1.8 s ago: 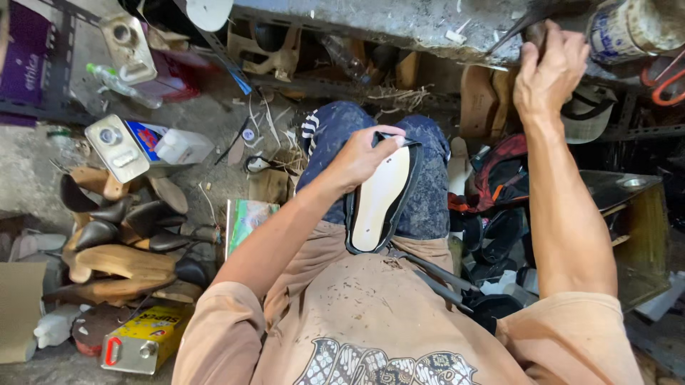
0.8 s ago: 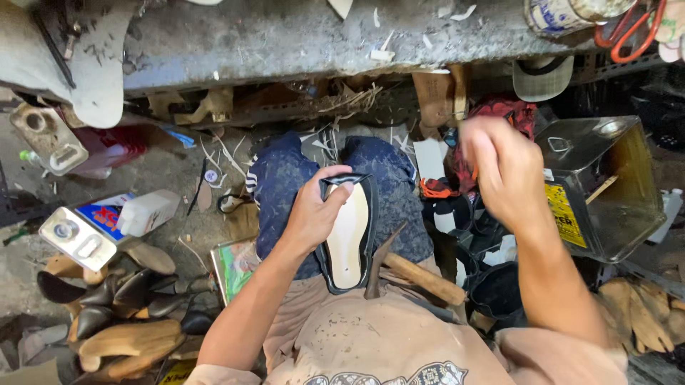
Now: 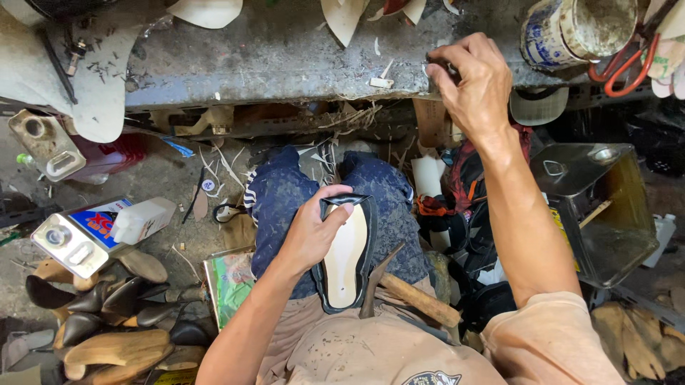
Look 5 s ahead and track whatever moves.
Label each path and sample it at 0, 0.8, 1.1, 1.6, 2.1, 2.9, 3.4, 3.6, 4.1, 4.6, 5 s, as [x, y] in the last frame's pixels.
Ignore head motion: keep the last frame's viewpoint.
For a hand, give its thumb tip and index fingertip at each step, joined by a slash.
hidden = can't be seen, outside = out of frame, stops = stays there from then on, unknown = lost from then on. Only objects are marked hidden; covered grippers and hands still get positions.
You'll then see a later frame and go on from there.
wooden-handled cobbler's hammer: [405, 291] [405, 291] [405, 291] [405, 291] [405, 291] [405, 291] [405, 291] [405, 291] [405, 291] [430, 248] [436, 260]
left hand: [348, 207]/[353, 193] [351, 208]/[355, 193] [350, 208]/[355, 193] [351, 210]/[355, 193] [351, 211]/[355, 193] [354, 233]/[354, 187] stops
right hand: [430, 63]/[434, 55] [465, 54]/[457, 53] [452, 61]/[447, 67] [455, 51]/[452, 50] [445, 53]/[436, 55] [362, 203]/[364, 203] [358, 200]/[360, 201] [355, 200]/[359, 201] [392, 288]/[410, 275] [422, 242]/[416, 229] [422, 246]/[411, 258]

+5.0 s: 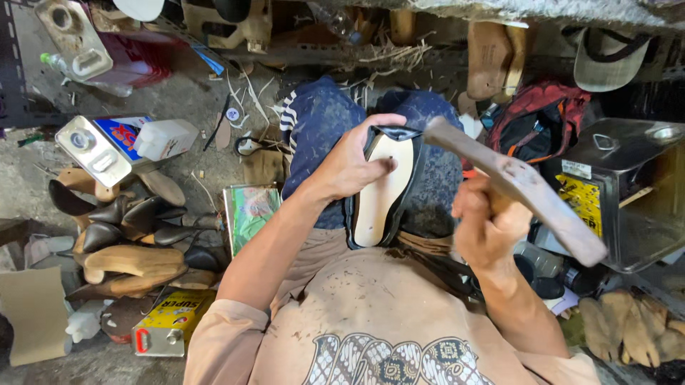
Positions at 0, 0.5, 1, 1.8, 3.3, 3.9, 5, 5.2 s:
black leather shoe on wooden last: [383, 188] [381, 188] [377, 190] [360, 196] [376, 144] [367, 151] [376, 182] [378, 181]
wooden-handled cobbler's hammer: [501, 190] [456, 167] outside [537, 121] stops
black-handled metal pincers: [444, 273] [444, 273] [444, 273] [426, 258] [454, 232] [453, 225] [435, 243] [434, 239]
left hand: [393, 165]/[405, 120] [393, 163]/[401, 116] [354, 202]/[347, 119] [349, 218]/[382, 181] [367, 192]/[370, 143] [325, 196]/[283, 143] [389, 186]/[406, 161] [388, 182]/[405, 159]
right hand: [473, 184]/[457, 197] [435, 158]/[438, 138] outside [423, 245]/[432, 238] [438, 232]/[428, 219] [441, 219]/[428, 219] [437, 247]/[443, 222] [440, 252]/[441, 230]

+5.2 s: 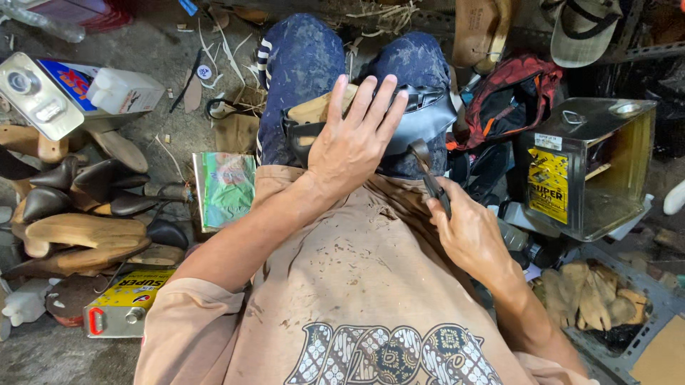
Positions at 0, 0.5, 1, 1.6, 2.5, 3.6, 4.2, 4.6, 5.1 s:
black leather shoe on wooden last: [375, 120] [379, 94] [384, 87] [392, 82] [387, 97] [380, 94] [370, 86] [365, 91] [366, 109]
black-handled metal pincers: [431, 182] [427, 143] [431, 137] [425, 133] [420, 145] [432, 120] [483, 137] [417, 158] [388, 182]
left hand: [385, 122]/[405, 93] [389, 123]/[401, 67] [394, 113]/[412, 61] [405, 105]/[417, 55] [386, 131]/[414, 67] [390, 102]/[405, 82] [427, 104]/[427, 71] [323, 140]/[299, 105] [340, 155]/[327, 128]
right hand: [432, 203]/[432, 183] [430, 171]/[436, 146] [432, 171]/[431, 165] [433, 162]/[432, 134] [424, 163]/[425, 143] [432, 145]/[445, 112] [454, 152]/[461, 141] [407, 177]/[406, 185] [389, 202]/[386, 175]

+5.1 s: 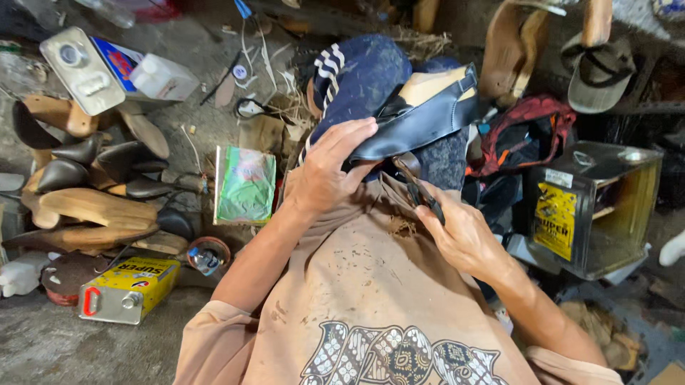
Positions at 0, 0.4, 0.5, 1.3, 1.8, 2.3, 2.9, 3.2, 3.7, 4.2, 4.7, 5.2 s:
black leather shoe on wooden last: [417, 115] [421, 123] [419, 119] [421, 95] [421, 101] [420, 108] [415, 95] [416, 81] [419, 80] stops
black-handled metal pincers: [421, 189] [422, 196] [420, 190] [418, 171] [423, 179] [425, 184] [416, 162] [416, 147] stops
left hand: [384, 155]/[378, 128] [385, 160]/[383, 135] [385, 157]/[380, 130] [385, 128]/[382, 100] [383, 137]/[381, 110] [384, 146]/[385, 121] [380, 129]/[376, 100] [379, 110]/[375, 82] [379, 107]/[376, 76] [380, 108]/[378, 77] [380, 102]/[375, 70] [380, 106]/[377, 75]
right hand: [421, 208]/[418, 183] [421, 218]/[420, 196] [421, 213]/[419, 193] [419, 187]/[405, 200] [428, 194]/[424, 171] [425, 201]/[423, 177] [418, 184]/[412, 167] [418, 161]/[413, 151] [416, 157]/[416, 146] [417, 162]/[411, 152] [412, 150]/[411, 141] [417, 164]/[421, 152]

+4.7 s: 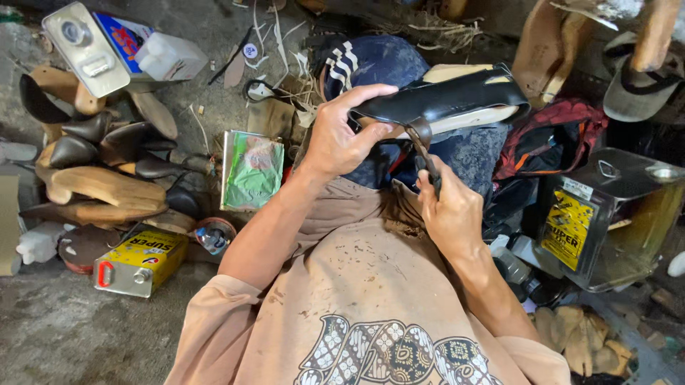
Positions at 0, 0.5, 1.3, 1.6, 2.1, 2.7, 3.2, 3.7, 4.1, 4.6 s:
black leather shoe on wooden last: [441, 102] [444, 105] [445, 115] [448, 109] [441, 108] [439, 107] [440, 142] [414, 142] [419, 143] [393, 108]
black-handled metal pincers: [427, 159] [430, 163] [419, 180] [417, 173] [434, 166] [470, 173] [650, 214] [508, 161] [502, 158] [500, 151]
left hand: [396, 123]/[392, 89] [395, 126]/[394, 94] [392, 154]/[397, 105] [404, 137]/[396, 99] [397, 127]/[396, 98] [388, 144]/[399, 101] [373, 133]/[376, 99] [408, 165]/[425, 129] [409, 165]/[429, 127] [352, 97]/[411, 60]
right hand: [425, 171]/[425, 160] [429, 188]/[435, 172] [420, 188]/[416, 178] [420, 186]/[416, 177] [432, 184]/[444, 162] [450, 177]/[484, 140] [503, 202]/[551, 203] [493, 155]/[489, 159] [479, 153]/[477, 153] [475, 151]/[474, 149]

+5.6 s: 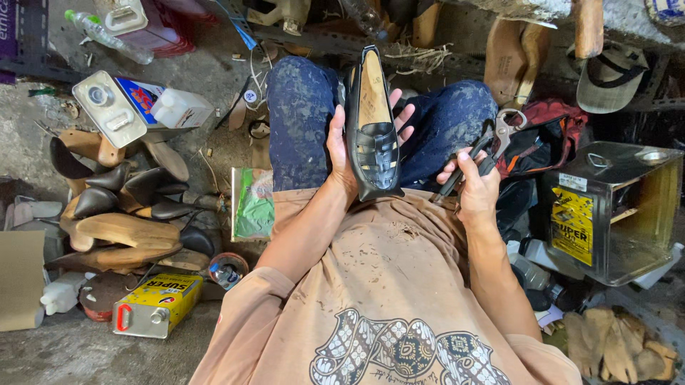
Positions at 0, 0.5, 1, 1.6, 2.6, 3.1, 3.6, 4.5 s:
black leather shoe on wooden last: [372, 126] [376, 129] [381, 140] [382, 135] [379, 130] [381, 130] [368, 140] [384, 148]
left hand: [338, 107]/[380, 86] [344, 111]/[390, 88] [352, 120]/[404, 97] [351, 116]/[400, 96] [353, 112]/[398, 106] [357, 113]/[401, 112] [353, 159]/[379, 125] [360, 166]/[393, 133]

